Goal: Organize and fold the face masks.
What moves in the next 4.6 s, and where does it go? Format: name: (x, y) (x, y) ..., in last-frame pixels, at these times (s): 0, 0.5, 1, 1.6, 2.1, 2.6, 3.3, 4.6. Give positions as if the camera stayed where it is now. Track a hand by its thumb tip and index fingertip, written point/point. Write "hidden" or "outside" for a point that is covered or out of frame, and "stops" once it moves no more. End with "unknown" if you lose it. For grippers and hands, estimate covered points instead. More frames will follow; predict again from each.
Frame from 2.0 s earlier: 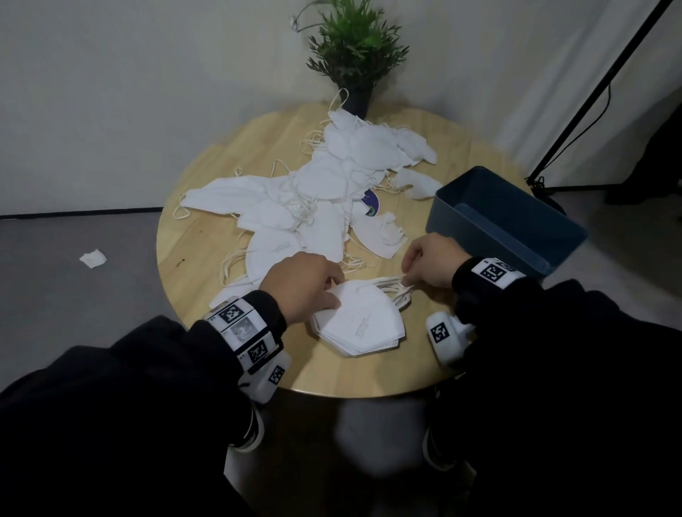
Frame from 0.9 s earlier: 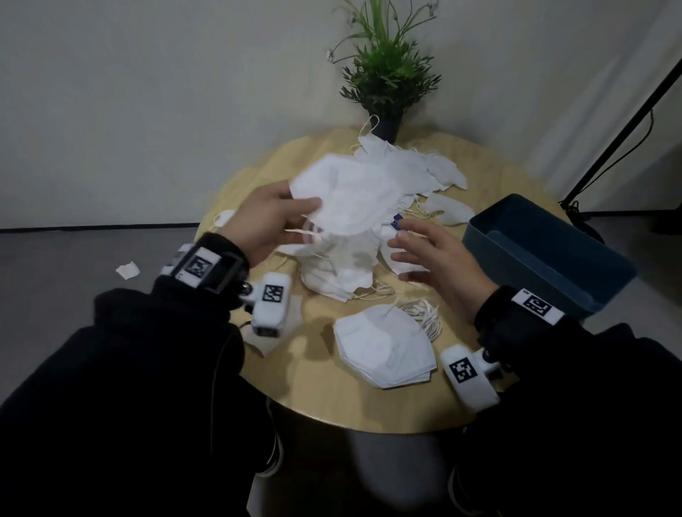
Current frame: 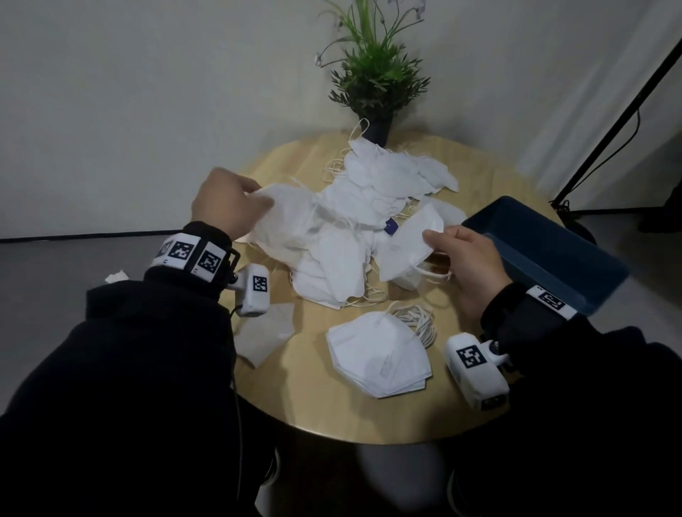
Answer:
stack of folded white masks: (379, 354) (379, 354) (379, 354) (379, 354) (379, 354) (379, 354) (399, 306) (401, 322)
white face mask: (409, 243) (397, 233) (374, 261) (362, 267) (367, 282) hidden hidden hidden
white face mask: (286, 222) (373, 268) (367, 286) (355, 286) (364, 296) (385, 351) (393, 314) (400, 323)
left hand: (265, 199)/(264, 200) (363, 228)/(363, 229) (351, 258)/(351, 249) (335, 260)/(329, 257) (326, 282)/(339, 256) (357, 348)/(357, 305) (383, 334)/(376, 297) (385, 322)/(385, 297)
right hand: (422, 235)/(439, 244) (416, 247)/(413, 242) (386, 268)/(376, 259) (386, 294)/(405, 303) (425, 269)/(436, 262) (422, 279)/(442, 294) (400, 333)/(429, 268) (400, 298)/(398, 294)

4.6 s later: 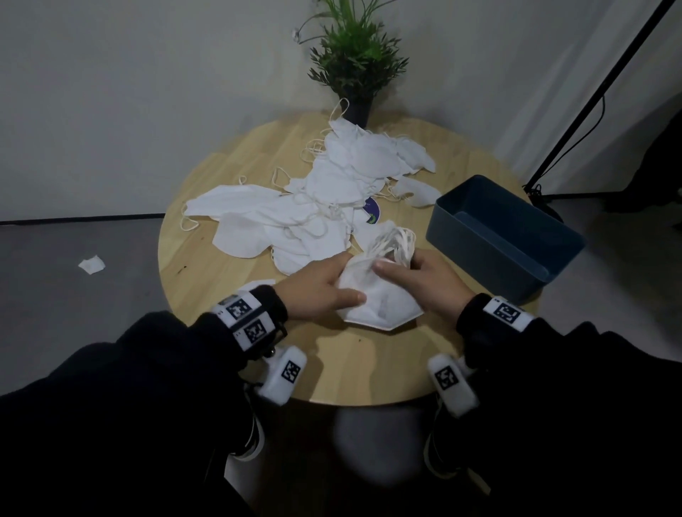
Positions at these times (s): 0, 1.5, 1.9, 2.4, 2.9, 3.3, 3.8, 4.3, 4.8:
stack of folded white masks: (378, 293) (369, 320) stops
white face mask: (377, 294) (368, 313) (368, 312) (369, 309) (365, 313) stops
white face mask: (332, 184) (332, 184) (332, 184) (332, 184) (332, 184) (332, 184) (332, 184) (352, 191) (337, 150)
left hand: (363, 294)/(364, 270) (331, 344)/(336, 292) (327, 340)/(335, 286) (329, 340)/(320, 311) (305, 310)/(321, 285) (340, 314)/(355, 301) (338, 196)/(334, 193) (346, 185)/(326, 165) (332, 135)/(342, 116)
right hand: (377, 270)/(376, 267) (403, 350)/(400, 320) (402, 349)/(399, 315) (404, 332)/(404, 317) (420, 345)/(412, 311) (381, 325)/(367, 301) (397, 201)/(392, 208) (375, 188)/(379, 190) (366, 166)/(376, 154)

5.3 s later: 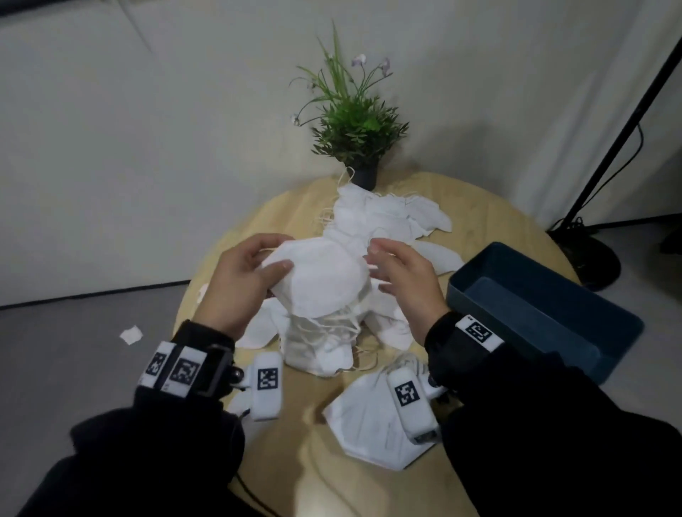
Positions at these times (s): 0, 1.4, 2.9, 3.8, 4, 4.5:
stack of folded white masks: (375, 421) (375, 421) (375, 421) (375, 421) (381, 421) (395, 383)
white face mask: (318, 276) (352, 286) (345, 381) (377, 418) (379, 413) (390, 397)
left hand: (287, 266)/(294, 246) (339, 264)/(335, 267) (317, 360)/(338, 337) (350, 417)/(348, 383) (360, 427)/(347, 377) (379, 427)/(363, 373)
right hand: (372, 250)/(371, 243) (373, 297)/(361, 274) (388, 337)/(393, 340) (416, 372)/(439, 381) (398, 442)/(416, 432) (403, 423)/(426, 351)

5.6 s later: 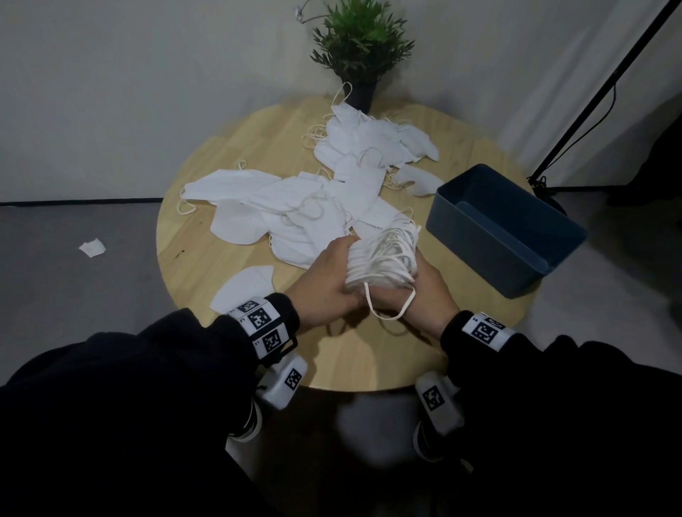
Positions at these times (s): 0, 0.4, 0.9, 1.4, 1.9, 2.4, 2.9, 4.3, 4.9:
stack of folded white masks: (380, 267) (381, 299) (370, 305) (364, 296) (365, 296) (366, 296) (366, 297) (351, 300) (351, 300)
white face mask: (378, 278) (381, 299) (370, 303) (364, 291) (365, 290) (366, 290) (366, 291) (351, 299) (351, 299)
left hand: (367, 299)/(359, 243) (366, 304)/(369, 269) (353, 306)/(354, 285) (347, 306)/(340, 247) (330, 325)/(325, 273) (332, 322)/(324, 272) (327, 324)/(329, 263) (360, 123)/(330, 112) (394, 137)/(365, 117)
right hand: (364, 289)/(380, 254) (383, 260)/(378, 264) (405, 269)/(404, 270) (379, 306)/(395, 305) (401, 312)/(397, 297) (389, 316)/(394, 299) (390, 332)/(392, 298) (387, 196)/(389, 194) (385, 193)/(387, 196)

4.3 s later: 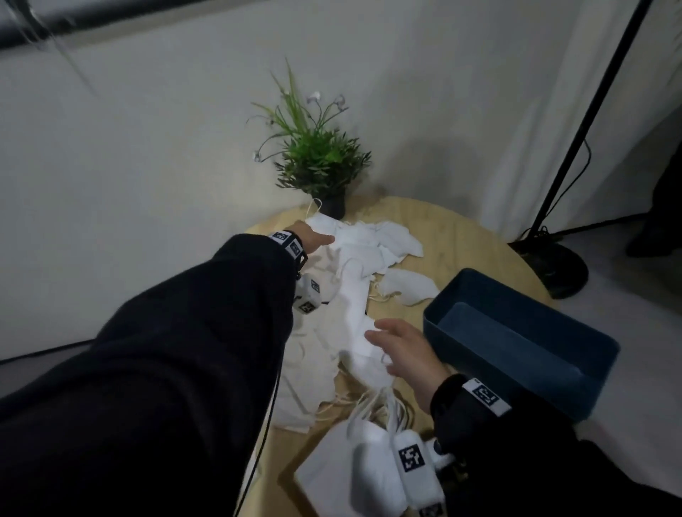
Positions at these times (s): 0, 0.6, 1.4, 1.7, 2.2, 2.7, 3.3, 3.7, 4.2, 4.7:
white face mask: hidden hidden (341, 321) (336, 321) (353, 289) (358, 308) (345, 319) (339, 326) (335, 311) (328, 322)
white face mask: (336, 237) (344, 230) (293, 298) (293, 298) (312, 295) (302, 292) (258, 322) (253, 342) (258, 311) (311, 325)
left hand: (333, 238)/(302, 231) (371, 243)/(339, 226) (306, 402)/(321, 349) (282, 323)/(278, 298) (323, 308)/(320, 278) (292, 287)/(289, 296) (252, 357)/(251, 307) (238, 328)/(242, 336) (240, 313)/(235, 311) (312, 362)/(315, 327)
right hand: (368, 329)/(372, 320) (368, 323)/(372, 321) (368, 331)/(375, 314) (353, 347)/(355, 330) (365, 315)/(370, 292) (384, 319)/(388, 291) (351, 343)/(348, 332) (367, 342)/(352, 331) (362, 323)/(351, 316) (336, 333)/(351, 302)

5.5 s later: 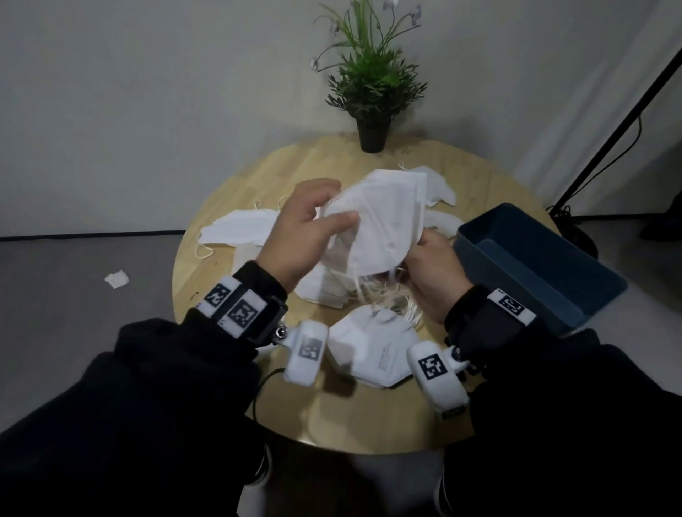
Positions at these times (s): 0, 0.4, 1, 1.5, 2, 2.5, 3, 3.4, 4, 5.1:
white face mask: (392, 215) (369, 213) (373, 229) (370, 252) (372, 279) (377, 347) (376, 345) hidden hidden hidden
white face mask: (371, 224) (356, 218) (359, 224) (362, 263) (369, 288) (376, 343) stops
left hand: (358, 210)/(357, 203) (341, 211)/(336, 185) (336, 225)/(332, 229) (333, 233)/(348, 200) (333, 252)/(343, 234) (328, 343)/(335, 323) (334, 349)/(332, 323) (345, 337)/(337, 315) (339, 378)/(338, 316) (332, 325)/(341, 321)
right hand: (378, 240)/(372, 235) (383, 222)/(364, 251) (383, 242)/(413, 252) (393, 269)/(399, 278) (396, 261)/(433, 291) (415, 286)/(409, 270) (413, 287)/(413, 277) (389, 302)/(408, 302) (419, 377)/(420, 344) (409, 334)/(409, 328)

